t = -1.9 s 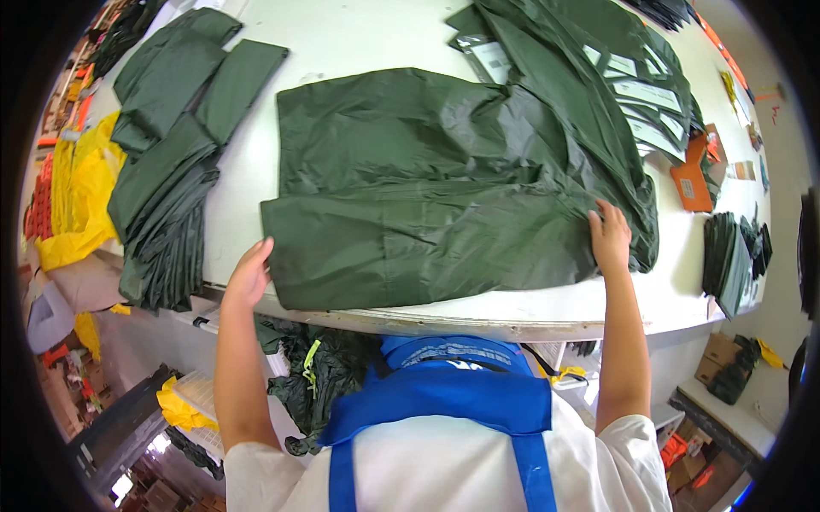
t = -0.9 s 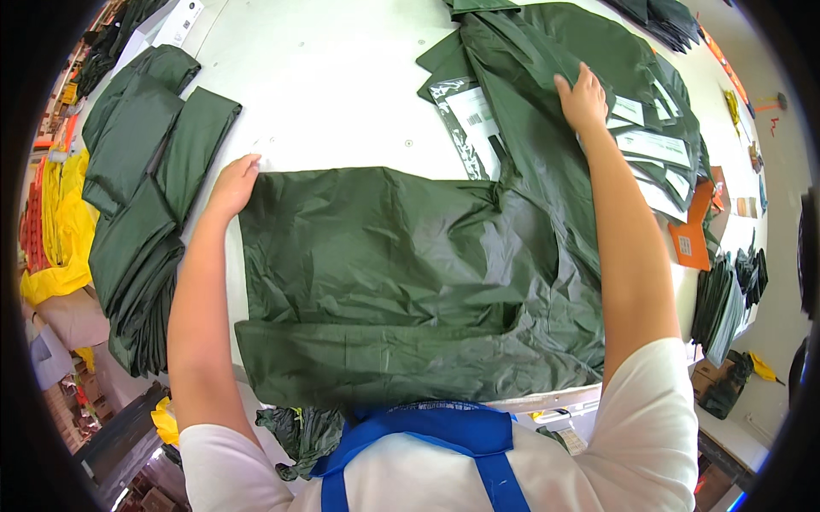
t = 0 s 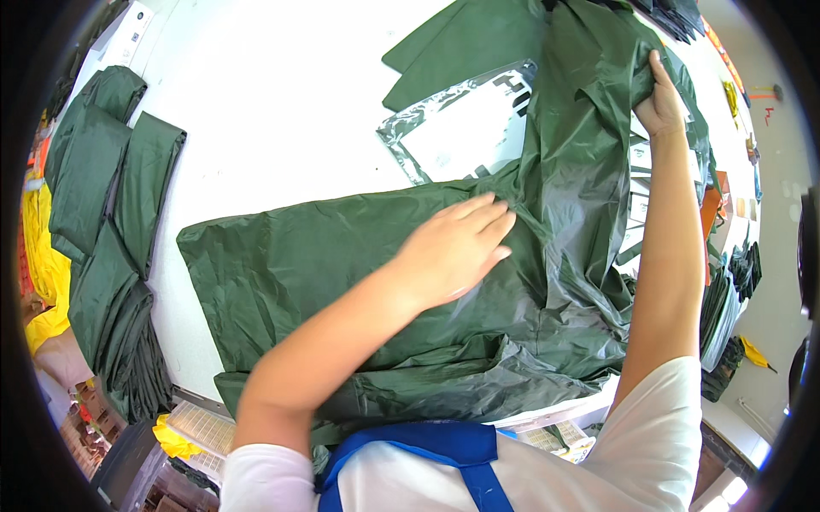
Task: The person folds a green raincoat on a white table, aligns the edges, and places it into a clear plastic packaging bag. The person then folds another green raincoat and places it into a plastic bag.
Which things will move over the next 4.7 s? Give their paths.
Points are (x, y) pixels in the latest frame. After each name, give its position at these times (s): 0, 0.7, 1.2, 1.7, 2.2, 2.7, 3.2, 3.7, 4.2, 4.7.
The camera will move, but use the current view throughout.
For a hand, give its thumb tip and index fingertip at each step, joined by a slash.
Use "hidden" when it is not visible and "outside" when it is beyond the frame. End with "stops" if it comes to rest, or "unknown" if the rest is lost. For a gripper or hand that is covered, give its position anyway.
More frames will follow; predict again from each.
green raincoat: (442, 307) (454, 323) (453, 315) (435, 311) (406, 363) (398, 392) (415, 379) (420, 381) (417, 323) (396, 310)
left hand: (502, 254)/(510, 217) (390, 291)/(390, 262) (432, 193)/(418, 180) (318, 201)/(290, 169) (315, 402)/(296, 408) (389, 450)/(355, 413) (465, 465)/(457, 470) (389, 418)/(363, 422) (238, 306)/(240, 262) (261, 288)/(223, 277)
right hand: (649, 50)/(631, 42) (614, 314)/(617, 292) (612, 320)/(613, 319) (522, 299)/(534, 261) (364, 395)/(372, 319) (417, 473)/(414, 440) (481, 386)/(476, 377) (462, 394)/(470, 389) (533, 270)/(555, 232) (511, 211)/(514, 184)

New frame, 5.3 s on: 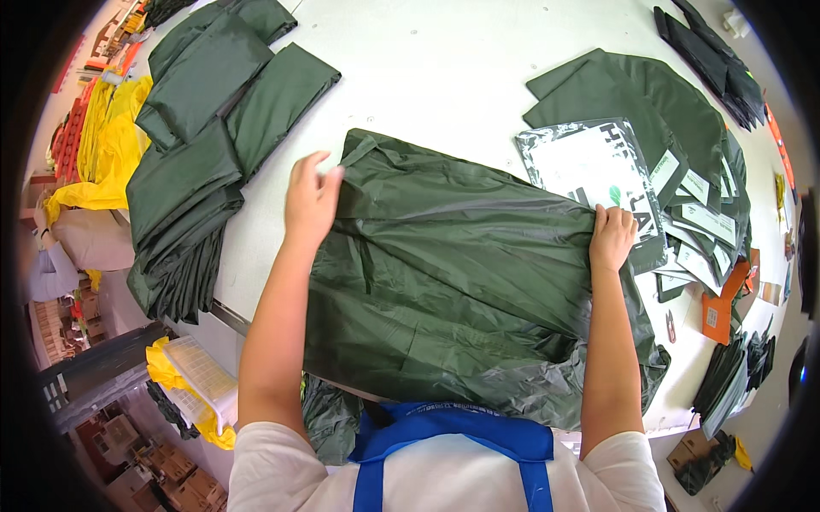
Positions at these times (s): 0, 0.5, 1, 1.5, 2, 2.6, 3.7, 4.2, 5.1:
green raincoat: (461, 282) (461, 279) (469, 296) (467, 360) (488, 360) (479, 355) (534, 360) (488, 337) (488, 337)
folded green rain pants: (183, 173) (183, 173) (183, 173) (183, 173) (183, 173) (183, 173) (183, 173) (183, 173) (276, 162)
left hand: (336, 168)/(327, 153) (347, 146)/(341, 154) (346, 156)/(333, 142) (312, 375)/(308, 367) (365, 349)/(362, 317) (359, 344)/(360, 319) (466, 409)/(480, 386) (442, 382)/(438, 350) (451, 385)/(446, 354)
right hand: (600, 207)/(607, 218) (596, 209)/(606, 218) (627, 272)/(634, 253) (526, 430)/(527, 432) (647, 369)/(645, 362) (473, 397)/(477, 369) (513, 346)/(531, 334) (469, 309)/(508, 280) (367, 144)/(379, 137)

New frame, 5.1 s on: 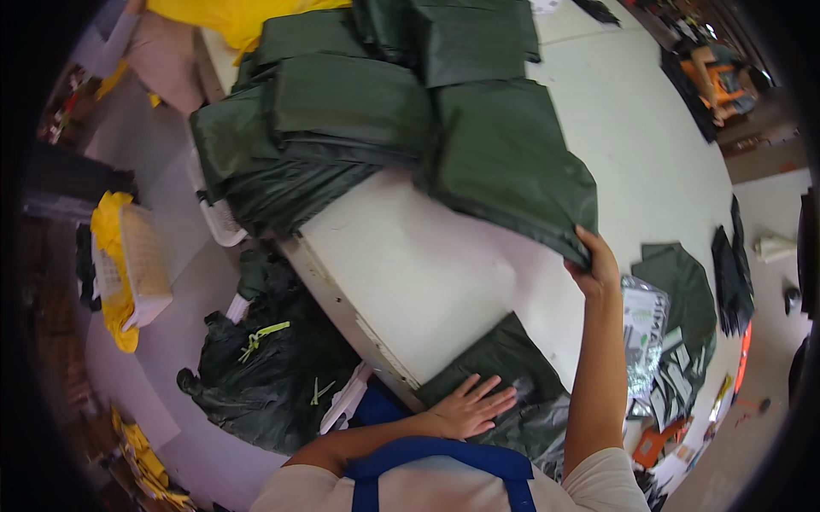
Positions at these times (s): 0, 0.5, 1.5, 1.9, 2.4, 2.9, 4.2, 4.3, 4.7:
green raincoat: (512, 390) (512, 390) (512, 390) (512, 390) (541, 429) (570, 395) (558, 402) stops
folded green rain pants: (510, 173) (677, 378) (510, 405) (502, 392) (503, 386) hidden hidden hidden hidden
small thread snips: (620, 441) (620, 441) (620, 441) (620, 441) (620, 441) (620, 441) (621, 438) (630, 445) (579, 451)
left hand: (493, 426)/(514, 400) (483, 418)/(505, 395) (492, 381)/(510, 353) (502, 450)/(538, 444) (501, 436)/(529, 431) (582, 378)/(597, 364) (564, 424)/(571, 421) (566, 422)/(571, 417) (562, 428)/(569, 426)
right hand: (579, 226)/(577, 223) (677, 403)/(696, 375) (535, 433)/(535, 420) (527, 424)/(533, 412) (599, 475)/(600, 464) (561, 459)/(600, 438) (612, 442)/(617, 441) (619, 446)/(619, 444) (565, 454)/(568, 446)

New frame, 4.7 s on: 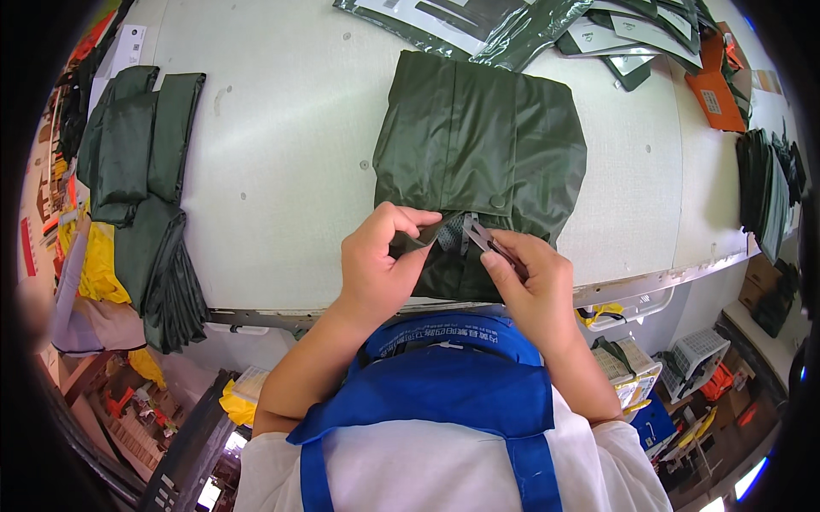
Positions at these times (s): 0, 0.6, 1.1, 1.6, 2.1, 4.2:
green raincoat: (478, 166) (474, 176) (472, 179) (472, 184) (472, 187) (592, 253)
printed plastic packaging bag: (461, 20) (461, 20) (461, 20) (461, 20) (461, 20) outside
small thread snips: (489, 243) (502, 233) (496, 240) (597, 186) hidden hidden
left hand: (428, 235)/(409, 235) (425, 254)/(426, 259) (417, 274)/(427, 268) (386, 265)/(385, 244) (438, 308)/(430, 276) (472, 72)/(467, 62)
right hand: (486, 257)/(494, 236) (494, 245)/(502, 225) (492, 257)/(501, 233) (587, 201)/(597, 188) (493, 301)/(496, 263) (577, 283)/(610, 244)

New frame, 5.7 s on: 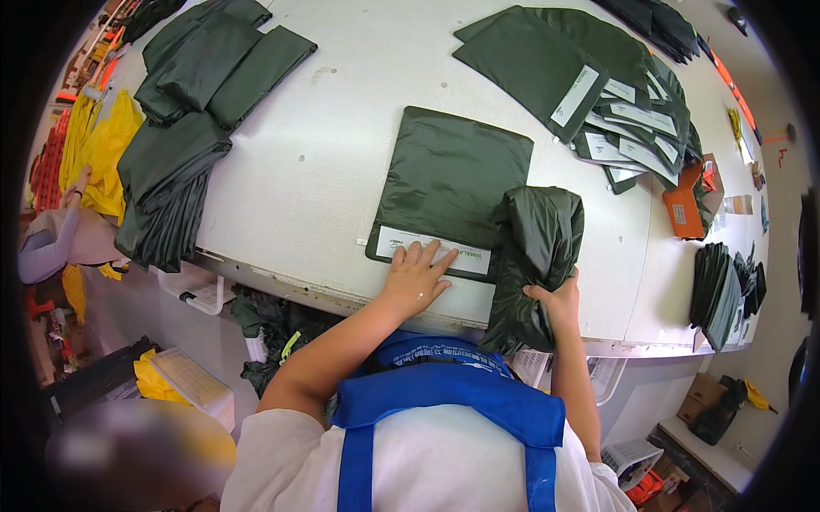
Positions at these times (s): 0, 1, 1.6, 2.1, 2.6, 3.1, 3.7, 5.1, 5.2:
green raincoat: (536, 262) (463, 271) (503, 248) (495, 244) (520, 300) (520, 262) (543, 281) (554, 278) (552, 279)
printed plastic packaging bag: (451, 192) (449, 161) (459, 121) (466, 106) (447, 140) (547, 123) (589, 171) (584, 181) (585, 184)
left hand: (445, 284)/(455, 255) (419, 207)/(426, 199) (435, 246)/(442, 239) (439, 232)/(447, 218) (510, 225)/(511, 219) (479, 240)/(459, 173) (494, 248)/(513, 213) (471, 216)/(483, 189) (494, 219)/(501, 180)
right hand: (530, 289)/(563, 265) (491, 308)/(503, 257) (508, 281)/(541, 234) (492, 279)/(530, 219) (502, 286)/(518, 227) (524, 264)/(571, 220) (576, 234)/(572, 218) (578, 233)/(567, 217) (577, 232)/(563, 216)

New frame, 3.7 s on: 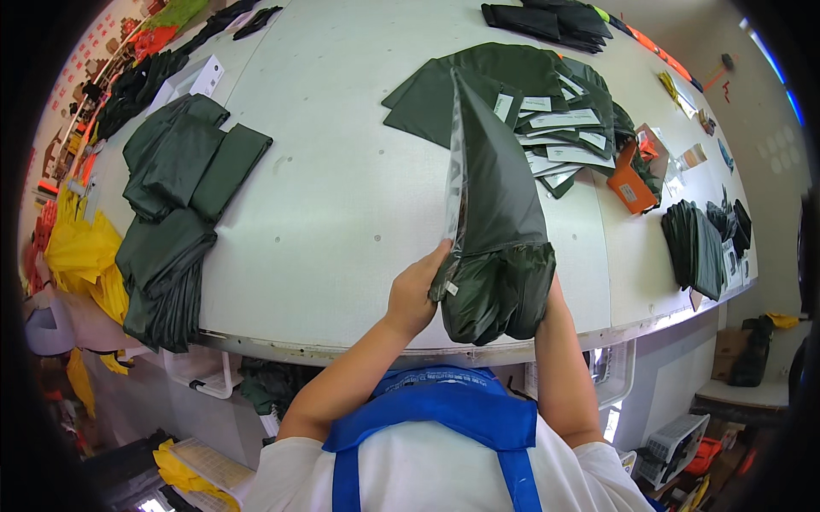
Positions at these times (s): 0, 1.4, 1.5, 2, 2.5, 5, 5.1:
green raincoat: (497, 292) (511, 288) (503, 287) (486, 307) (489, 305) (423, 329) (419, 331)
printed plastic packaging bag: (491, 186) (494, 193) (485, 194) (463, 224) (461, 232) (410, 247) (405, 244)
left hand: (444, 275)/(448, 241) (414, 252)/(425, 230) (425, 248)/(436, 218) (445, 290)/(419, 250) (433, 327)/(410, 271) unknown
right hand: (517, 243)/(513, 231) (520, 242)/(507, 232) (517, 241)/(502, 233) (487, 255)/(473, 248) (495, 249)/(468, 250) (422, 281)/(418, 263) (422, 272)/(416, 255)

